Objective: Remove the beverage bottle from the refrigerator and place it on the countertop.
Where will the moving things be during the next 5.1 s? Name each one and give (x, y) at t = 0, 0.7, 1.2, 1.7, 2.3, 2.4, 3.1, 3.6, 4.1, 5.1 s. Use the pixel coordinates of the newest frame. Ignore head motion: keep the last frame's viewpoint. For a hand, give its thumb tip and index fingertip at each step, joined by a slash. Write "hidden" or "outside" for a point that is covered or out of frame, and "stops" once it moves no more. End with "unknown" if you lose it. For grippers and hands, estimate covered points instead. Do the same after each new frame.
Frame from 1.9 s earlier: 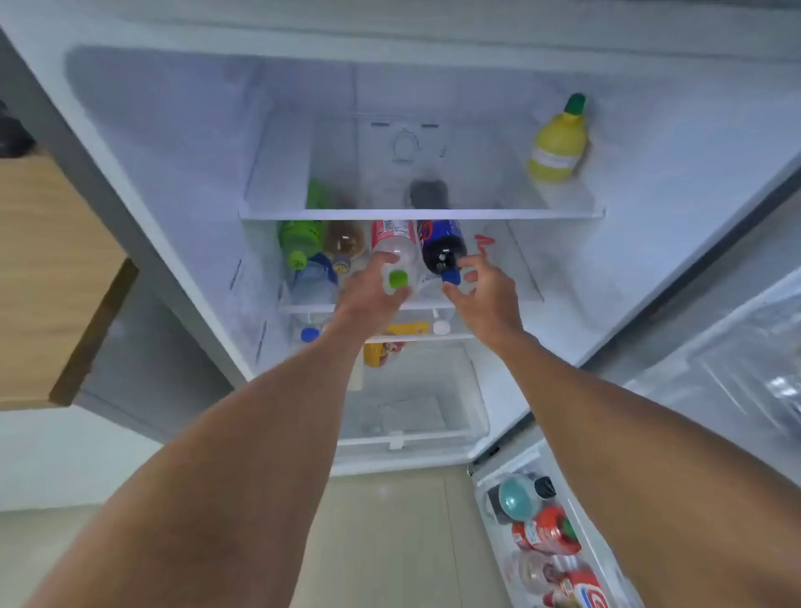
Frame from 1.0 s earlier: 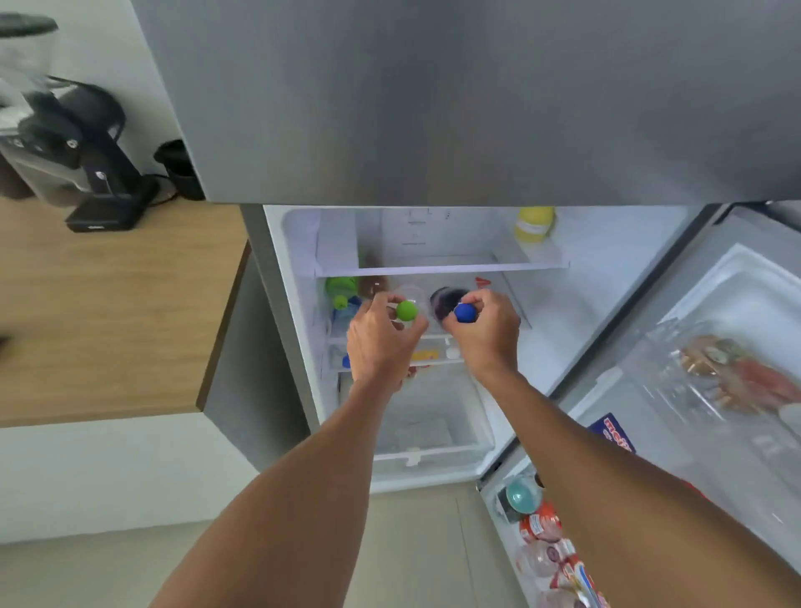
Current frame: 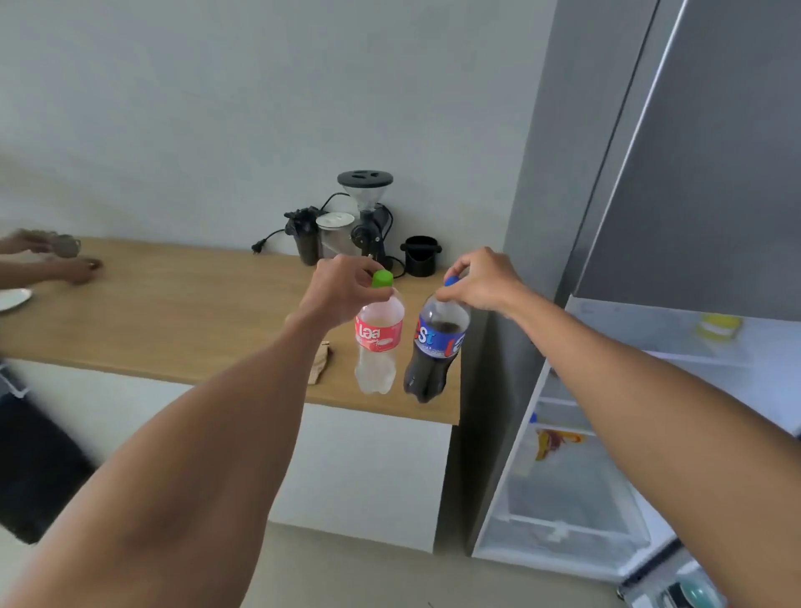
clear bottle with pink label and green cap: (378, 336) (378, 299) stops
cola bottle with blue label: (437, 343) (413, 305) (413, 294) stops
green tea bottle with bright green label: (537, 352) (537, 352) (537, 352) (537, 352) (537, 352) (537, 352) (550, 360) (593, 434) (425, 390) (375, 330)
clear bottle with a little brown drink: (555, 357) (555, 357) (555, 357) (555, 357) (555, 357) (555, 357) (579, 365) (630, 427) (495, 383) (409, 337)
left hand: (391, 294)/(384, 278) (388, 257)/(376, 245) (427, 316)/(418, 290) (593, 407)/(581, 372) (565, 384)/(546, 366) (556, 384)/(539, 364) (564, 385)/(545, 378) (594, 387)/(577, 388) (454, 336)/(429, 330) (387, 291)/(375, 287)
right hand: (438, 295)/(448, 288) (405, 264)/(412, 255) (450, 310)/(462, 280) (618, 417)/(622, 396) (581, 384)/(581, 374) (572, 383)/(573, 371) (586, 381)/(596, 374) (642, 380)/(648, 372) (508, 326)/(522, 321) (395, 296)/(408, 285)

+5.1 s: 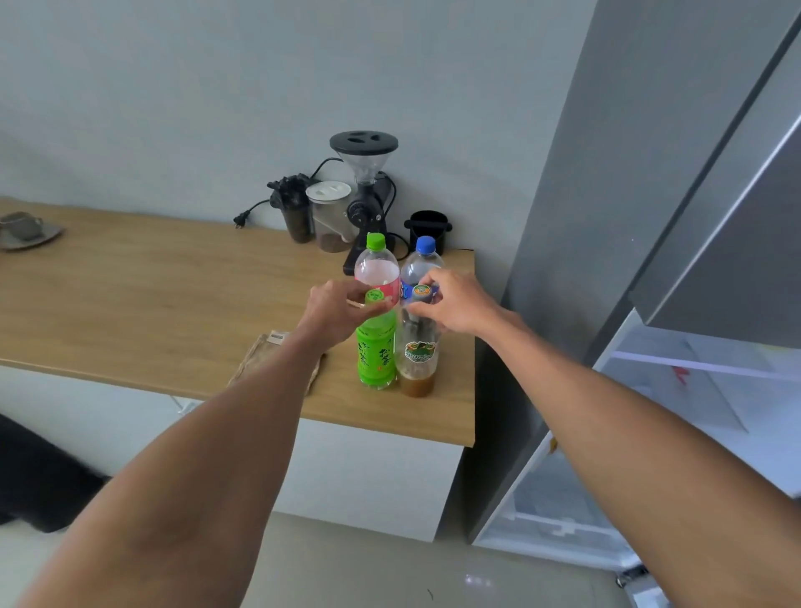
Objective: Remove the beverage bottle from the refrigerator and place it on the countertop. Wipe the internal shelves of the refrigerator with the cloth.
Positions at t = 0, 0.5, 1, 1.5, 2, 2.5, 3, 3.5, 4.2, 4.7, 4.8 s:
beige cloth: (269, 357) (269, 357) (269, 357) (276, 369) (292, 430) (627, 532) (675, 423) (642, 393) (664, 393) (656, 384) (669, 379)
left hand: (393, 302)/(378, 293) (277, 331)/(267, 314) (247, 370)/(244, 345) (260, 367)/(262, 359) (272, 430)/(273, 409) (637, 533)/(618, 496) (661, 420)/(660, 405) (624, 384)/(609, 369) (625, 386)/(617, 364) stops
right hand: (404, 310)/(420, 293) (338, 333)/(342, 323) (290, 380)/(296, 359) (294, 367)/(291, 353) (322, 427)/(317, 404) (670, 525)/(658, 491) (707, 423)/(695, 405) (656, 394)/(651, 377) (654, 394)/(662, 377) (646, 382)/(650, 369) (663, 377)/(672, 367)

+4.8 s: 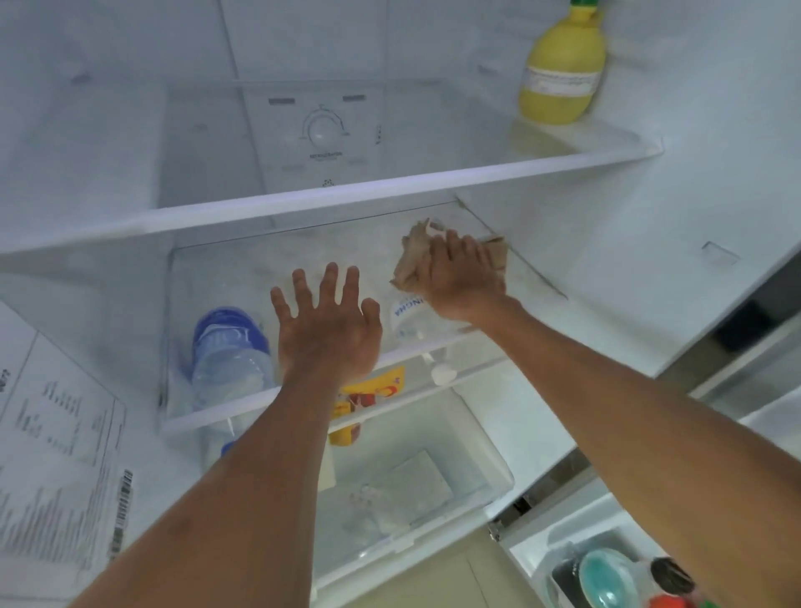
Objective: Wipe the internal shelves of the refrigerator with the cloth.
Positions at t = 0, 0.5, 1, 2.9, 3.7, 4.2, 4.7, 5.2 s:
beige cloth: (441, 257) (436, 238) (430, 255) (429, 210) (431, 212) (430, 256) (420, 247) (405, 275)
left hand: (368, 298)/(351, 262) (366, 303)/(353, 264) (353, 306)/(333, 264) (351, 308)/(332, 264) (353, 308)/(333, 264) (349, 312)/(336, 269) (350, 309)/(335, 268) (277, 368)/(263, 323)
right hand: (429, 257)/(441, 237) (424, 235)/(433, 222) (419, 257)/(424, 232) (401, 218)/(417, 203) (406, 217)/(422, 201) (411, 256)/(420, 229) (403, 249)/(408, 226) (375, 282)/(372, 252)

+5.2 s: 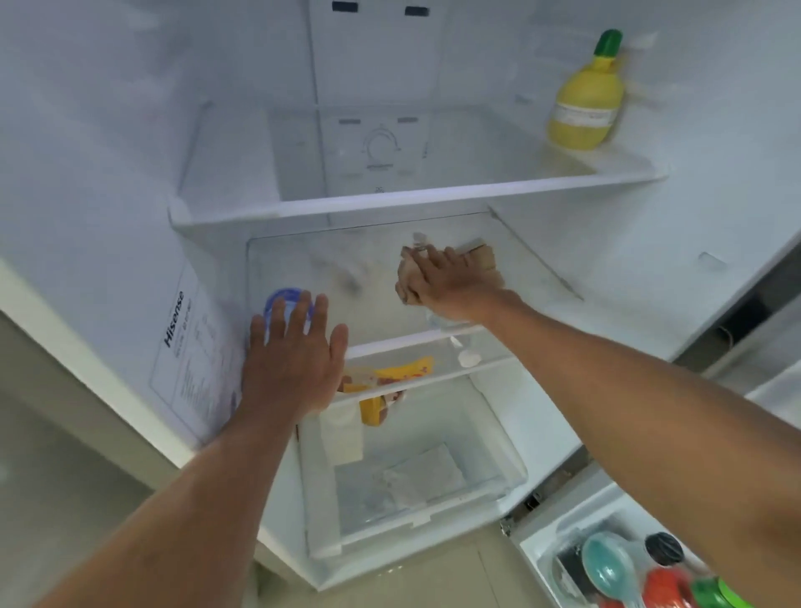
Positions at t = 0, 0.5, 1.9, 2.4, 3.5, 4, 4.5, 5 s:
beige cloth: (441, 271) (407, 301) (456, 279) (423, 287) hidden hidden hidden outside
left hand: (335, 335)/(322, 302) (332, 328)/(316, 304) (335, 328)/(316, 302) (376, 277)/(359, 291) unknown
right hand: (416, 274)/(413, 250) (394, 304)/(377, 287) (430, 277)/(424, 257) (472, 263)/(464, 251) unknown

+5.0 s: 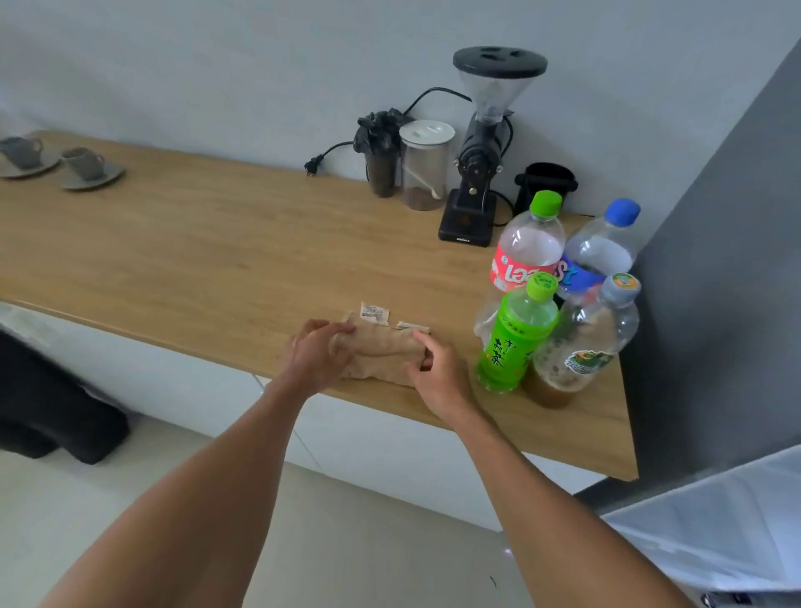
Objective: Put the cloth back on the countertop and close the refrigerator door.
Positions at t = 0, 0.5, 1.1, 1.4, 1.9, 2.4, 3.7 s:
left hand: (348, 352)/(352, 328) (505, 480)/(475, 407) unknown
right hand: (406, 367)/(410, 334) (598, 555)/(610, 458) unknown

